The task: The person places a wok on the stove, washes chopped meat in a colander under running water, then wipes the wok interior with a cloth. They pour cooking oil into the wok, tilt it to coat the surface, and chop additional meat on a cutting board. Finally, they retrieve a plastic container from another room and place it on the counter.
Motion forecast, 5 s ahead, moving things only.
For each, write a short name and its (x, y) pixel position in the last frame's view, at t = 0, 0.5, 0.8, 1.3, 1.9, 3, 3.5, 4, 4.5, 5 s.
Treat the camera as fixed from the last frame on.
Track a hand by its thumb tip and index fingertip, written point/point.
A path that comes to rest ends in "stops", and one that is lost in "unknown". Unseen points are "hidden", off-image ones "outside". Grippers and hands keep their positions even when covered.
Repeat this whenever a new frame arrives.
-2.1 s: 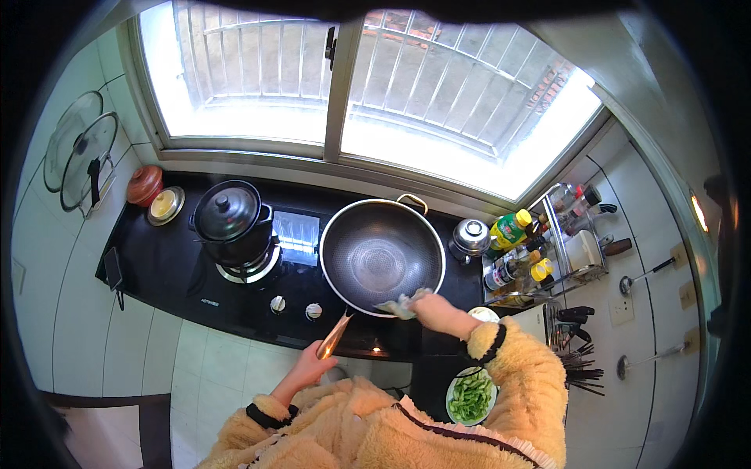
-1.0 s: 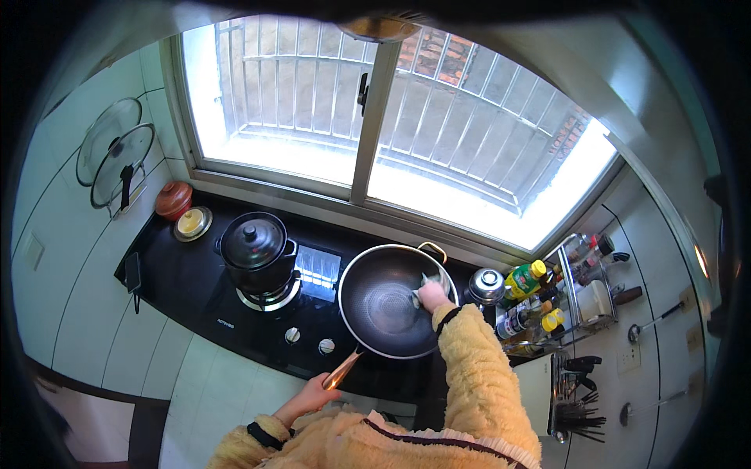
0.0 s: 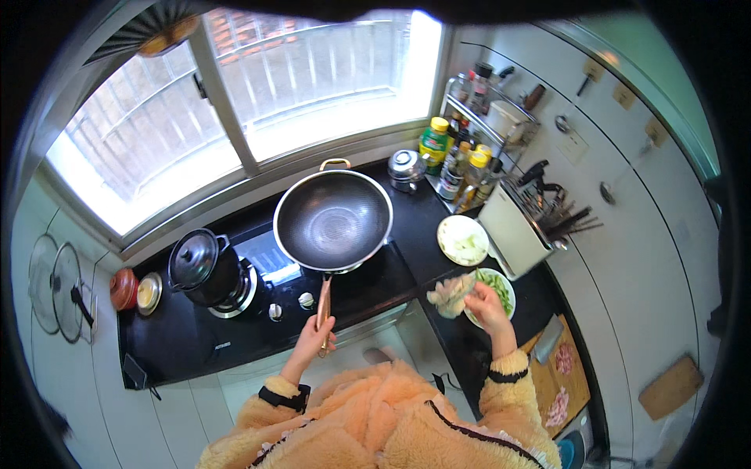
pale green dishcloth: (451, 294) (437, 316) (468, 352) hidden hidden hidden hidden (497, 377) (497, 377) hidden
clear oil bottle with yellow flip cap: (472, 178) (472, 178) (472, 178) (472, 178) hidden (468, 184) (446, 178) (390, 296) (395, 341) (387, 330)
left hand: (333, 319)/(329, 320) (296, 322)/(296, 322) (270, 320)/(272, 319) (272, 314)/(266, 307) (262, 347)/(250, 340) (291, 326)/(281, 316) (361, 314)/(354, 291) (397, 320)/(386, 290) (394, 365)/(400, 337) (393, 352)/(394, 325)
right hand: (466, 297)/(458, 282) (428, 335)/(432, 318) (464, 364)/(471, 352) (497, 322)/(500, 324) (456, 156)/(465, 150) (464, 164)/(478, 155) (457, 163)/(462, 147) (403, 283)/(396, 247) (411, 333)/(413, 298) (390, 276)/(394, 278)

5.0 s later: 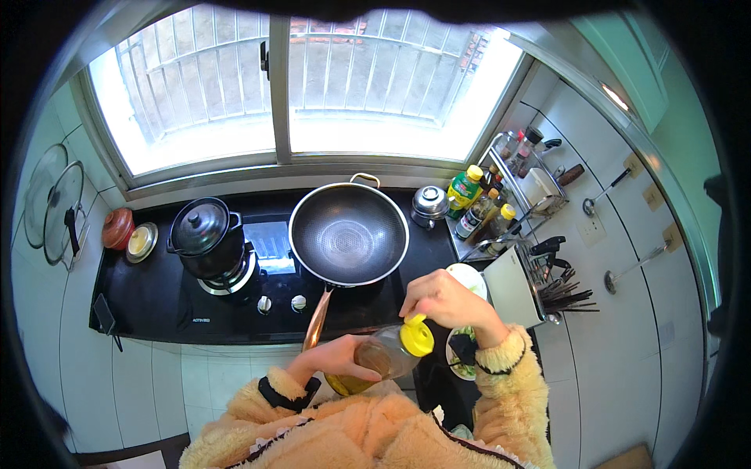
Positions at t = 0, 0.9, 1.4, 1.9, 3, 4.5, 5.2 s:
clear oil bottle with yellow flip cap: (378, 358) (391, 284) (388, 271) (420, 268) (412, 296) (412, 280) (455, 237)
left hand: (379, 380)/(386, 354) (402, 274)/(406, 276) (387, 257)/(391, 259) (423, 255)/(427, 256) (418, 284)/(423, 286) (406, 305)/(394, 292) (383, 303)/(370, 273)
right hand: (406, 312)/(406, 313) (405, 335)/(410, 275) (406, 265)/(406, 257) (440, 274)/(446, 258) (431, 304)/(441, 285) (434, 253)/(424, 257) (468, 222)/(481, 209)

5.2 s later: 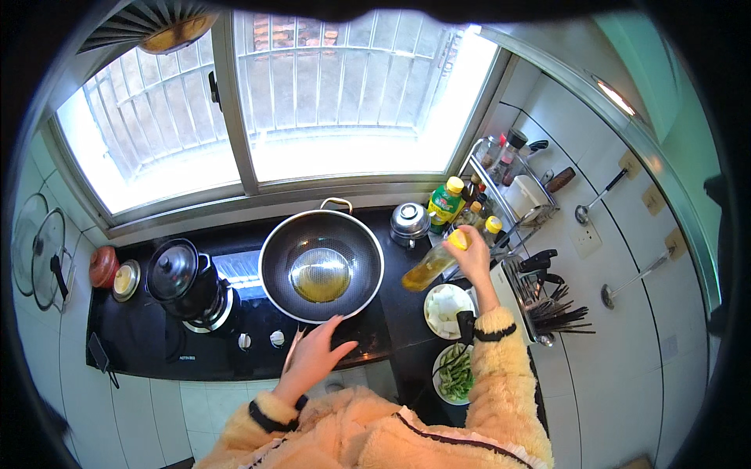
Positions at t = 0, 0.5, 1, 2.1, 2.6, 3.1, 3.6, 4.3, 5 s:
wok with copper handle: (322, 266) (322, 266) (320, 263) (324, 259) (330, 238) (326, 273) (308, 252) (334, 253) (313, 265)
clear oil bottle with yellow flip cap: (433, 263) (460, 250) stops
left hand: (354, 344)/(339, 314) (292, 370)/(283, 357) (309, 358)/(306, 359) (315, 365)/(317, 354) (320, 369)/(318, 345) (307, 381)/(311, 367) (303, 374)/(297, 355) (321, 381)/(323, 359) (300, 380)/(300, 358)
right hand: (446, 245)/(461, 229) (463, 234)/(479, 224) (379, 313)/(386, 300) (300, 352)/(292, 353) (298, 356)/(299, 348) (288, 360)/(286, 365) (286, 364)/(277, 353) (301, 363)/(300, 351) (285, 370)/(278, 362)

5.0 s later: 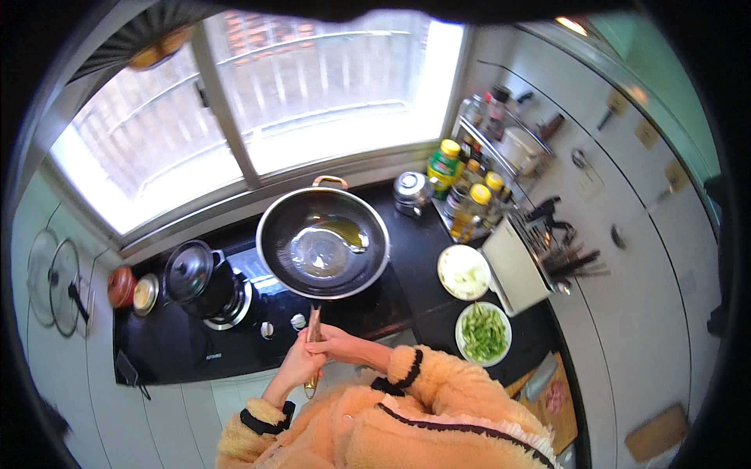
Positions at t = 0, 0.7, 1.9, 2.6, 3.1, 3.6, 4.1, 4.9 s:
pale green dishcloth: hidden hidden (508, 456) outside stops
cleaver with black handle: (539, 380) (539, 380) (539, 380) (537, 382) (538, 382) (550, 427) (544, 444) (535, 433)
white plate of sliced green peppers: (483, 333) (483, 333) (483, 333) (483, 333) (489, 335) (502, 341) stops
left hand: (323, 355)/(321, 334) (332, 351)/(332, 337) (458, 419)/(454, 417) (445, 342)/(449, 349) (448, 340)/(440, 351) (489, 293)/(491, 289) (495, 297)/(490, 299) (507, 421)/(499, 424)
right hand: (307, 347)/(300, 341) (315, 344)/(315, 338) (477, 457)/(492, 446) (504, 408)/(517, 404) (508, 402)/(531, 398) (511, 453)/(529, 454) (502, 468)/outside (511, 455)/(507, 459)

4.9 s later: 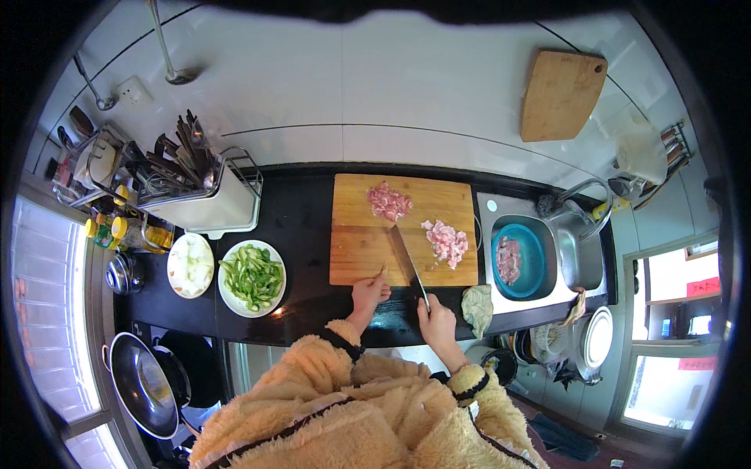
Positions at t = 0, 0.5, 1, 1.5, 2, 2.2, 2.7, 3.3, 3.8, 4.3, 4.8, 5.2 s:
cleaver with black handle: (410, 261) (392, 259) (390, 263) (388, 266) (385, 264) (384, 261) (385, 260) (381, 255) (385, 261) (379, 252) (383, 259) (381, 261)
right hand: (422, 301)/(426, 304) (407, 298)/(413, 302) (409, 302)/(415, 304) (410, 305)/(415, 306) (406, 304)/(412, 303) (403, 300)/(409, 298) (407, 301)/(413, 302) (400, 292)/(406, 292) (405, 300)/(411, 300) (397, 289)/(403, 289) (401, 298)/(407, 298) (400, 302)/(406, 302)

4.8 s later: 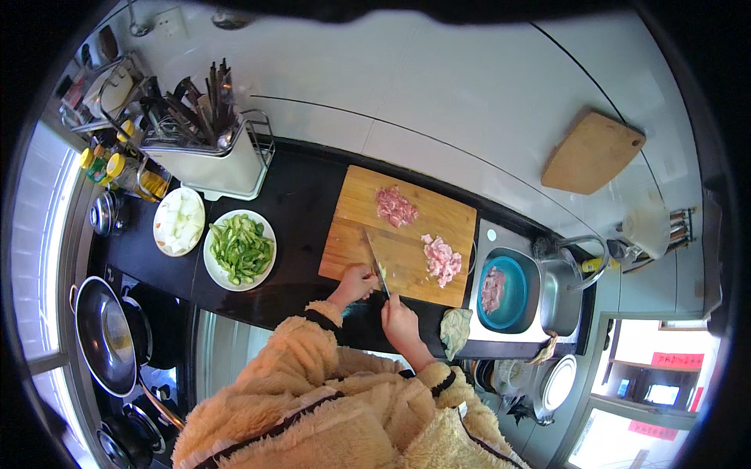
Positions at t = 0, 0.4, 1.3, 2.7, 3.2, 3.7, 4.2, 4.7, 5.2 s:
cleaver with black handle: (377, 261) (375, 264) (384, 255) (364, 268) (375, 287) (424, 309) (390, 287) (355, 260) (354, 242)
small piece of ginger: (378, 274) (379, 272) (373, 274) (383, 270) (383, 270) (392, 272) (368, 246) stops
left hand: (376, 277)/(372, 282) (374, 277)/(370, 282) (372, 278)/(366, 281) (251, 195)/(250, 197) (372, 270)/(370, 266) (381, 277)/(385, 273) (354, 227)/(354, 220) (265, 327)/(263, 321) (270, 382)/(267, 374)
right hand: (386, 304)/(391, 305) (384, 307)/(390, 309) (390, 295)/(395, 297) (384, 310)/(388, 299) (388, 316)/(387, 296) (434, 354)/(438, 337) (411, 327)/(410, 309) (375, 290)/(375, 270) (378, 271)/(376, 253)

